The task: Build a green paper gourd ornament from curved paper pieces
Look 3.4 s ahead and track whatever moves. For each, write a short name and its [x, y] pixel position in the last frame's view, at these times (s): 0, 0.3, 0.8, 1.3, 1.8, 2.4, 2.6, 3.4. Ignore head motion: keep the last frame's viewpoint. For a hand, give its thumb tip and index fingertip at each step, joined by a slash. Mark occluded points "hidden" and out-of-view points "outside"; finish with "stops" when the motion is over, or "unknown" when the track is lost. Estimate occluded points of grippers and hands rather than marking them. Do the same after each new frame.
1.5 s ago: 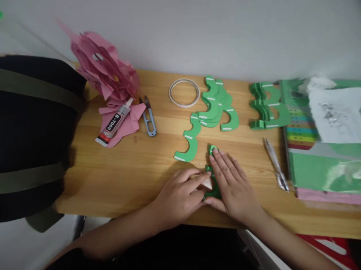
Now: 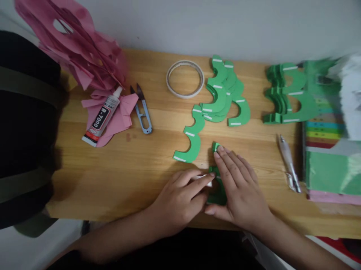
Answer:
stack of curved green paper pieces (gourd ornament): [217, 175] [223, 178] [221, 184] [272, 265] hidden hidden hidden hidden
left hand: [208, 198]/[213, 192] [216, 222]/[215, 196] [212, 157]/[216, 148] unknown
right hand: [206, 204]/[217, 153] [249, 173]/[244, 153] [227, 190]/[230, 169] [273, 255]/[276, 241] unknown

